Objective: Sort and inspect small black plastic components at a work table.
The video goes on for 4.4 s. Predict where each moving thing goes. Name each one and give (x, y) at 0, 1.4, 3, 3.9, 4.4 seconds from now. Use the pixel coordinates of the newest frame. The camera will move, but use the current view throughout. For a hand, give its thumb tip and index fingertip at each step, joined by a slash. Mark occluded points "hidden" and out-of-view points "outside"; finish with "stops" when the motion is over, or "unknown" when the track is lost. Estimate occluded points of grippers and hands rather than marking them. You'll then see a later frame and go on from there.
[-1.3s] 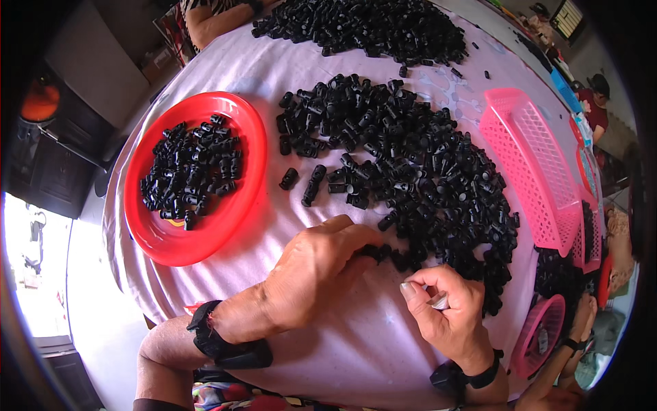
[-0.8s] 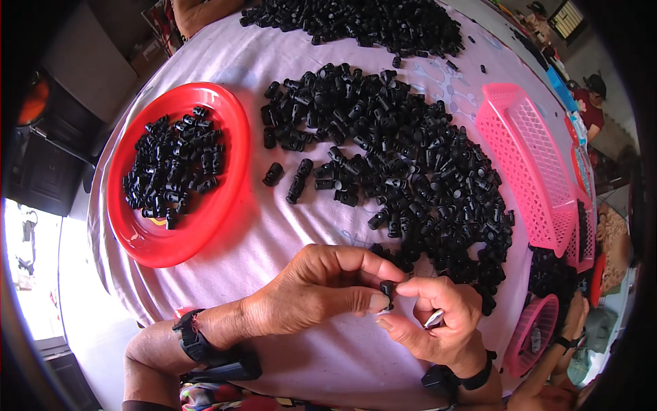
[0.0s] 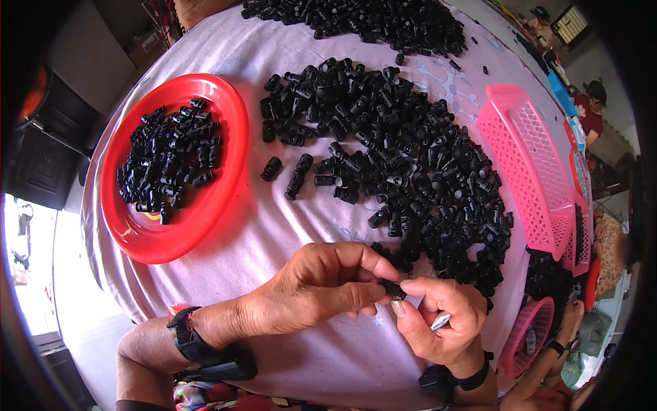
small black plastic cord lock: (393, 291) (401, 297) (401, 299) (398, 298) (399, 304)
small white-handled knife: (440, 321) (447, 314) (452, 309) (440, 311) (425, 309)
left hand: (377, 296)/(392, 276) (385, 299)/(397, 284) (384, 304)/(400, 293) stops
right hand: (400, 303)/(410, 288) (403, 301)/(411, 282) (411, 295)/(412, 280) (383, 329)/(418, 293) (371, 331)/(408, 293)

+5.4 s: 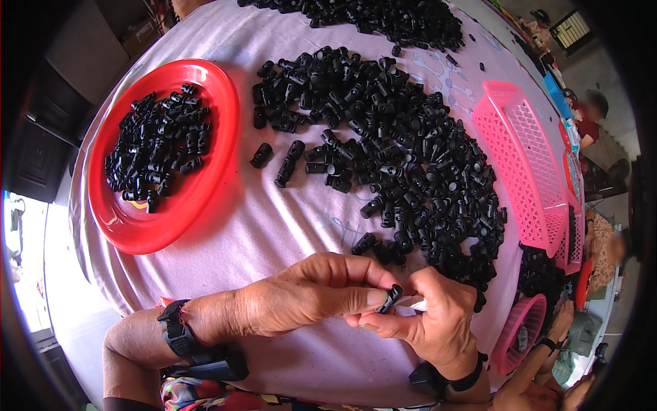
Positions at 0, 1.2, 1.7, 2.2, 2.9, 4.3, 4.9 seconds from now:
small white-handled knife: (417, 304) (414, 305) (417, 304) (416, 304) (415, 303) (434, 321) (417, 348)
left hand: (380, 299)/(396, 293) (380, 298)/(394, 293) (380, 301)/(395, 293) (377, 302)/(392, 294) (374, 299)/(393, 288) (377, 281)/(395, 274) (378, 285)/(399, 274)
right hand: (362, 323)/(417, 298) (359, 319)/(417, 306) (361, 320)/(420, 305) (359, 321)/(419, 305) (359, 319)/(419, 305) (380, 306)/(402, 286) (379, 310)/(393, 301)

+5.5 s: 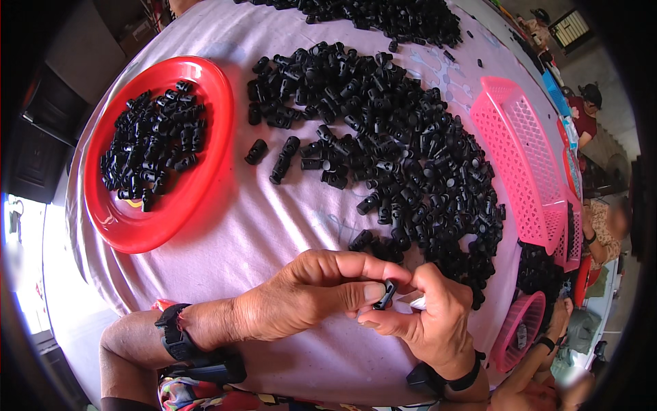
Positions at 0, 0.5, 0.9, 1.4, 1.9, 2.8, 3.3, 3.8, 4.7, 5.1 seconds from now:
small black plastic cord lock: (384, 295) (385, 296) (387, 297) (388, 297) (387, 298) (387, 298) (387, 300) (386, 299) (383, 299) (414, 346)
small white-handled knife: (417, 301) (414, 300) (414, 301) (414, 301) (412, 301) (411, 302) (413, 303) (413, 302) (426, 279) (428, 326)
left hand: (377, 293)/(401, 279) (376, 294)/(399, 282) (375, 297)/(401, 279) (375, 295)/(401, 281) (376, 295)/(399, 287) (376, 297)/(397, 289) (377, 297)/(399, 289) (376, 298)/(397, 290) (382, 298)/(391, 279) (415, 350)/(422, 324)
right hand: (359, 318)/(405, 290) (358, 320)/(407, 292) (358, 319)/(414, 299) (358, 318)/(414, 299) (355, 317)/(415, 303) (357, 319)/(415, 304) (356, 321)/(415, 303) (356, 319)/(416, 302) (415, 279)/(418, 265) (421, 340)/(457, 297)

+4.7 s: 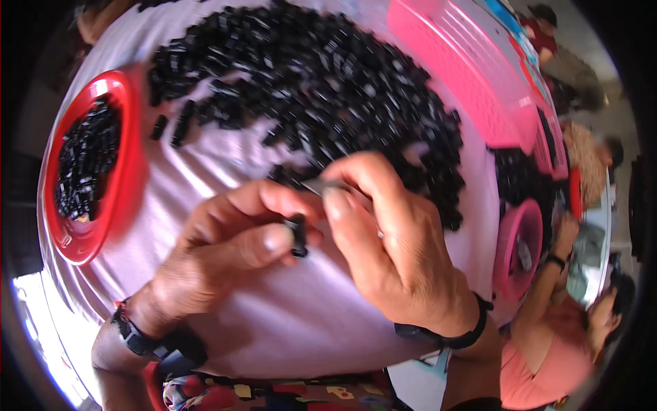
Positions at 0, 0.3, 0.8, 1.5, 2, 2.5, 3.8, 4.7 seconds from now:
small black plastic cord lock: (298, 235) (360, 290) (396, 285) hidden hidden hidden (305, 175) (270, 189)
small white-handled knife: (354, 199) (377, 261) (416, 310) hidden hidden hidden (279, 240) (258, 266)
left hand: (288, 232)/(307, 209) (355, 294)/(365, 259) (398, 294)/(403, 249) unknown
right hand: (338, 202)/(339, 186) (377, 281)/(404, 214) (412, 340)/(463, 277) (406, 360)/(416, 326) (396, 355)/(406, 326) (404, 351)/(414, 330) (402, 350)/(417, 311) (402, 355)/(416, 330)

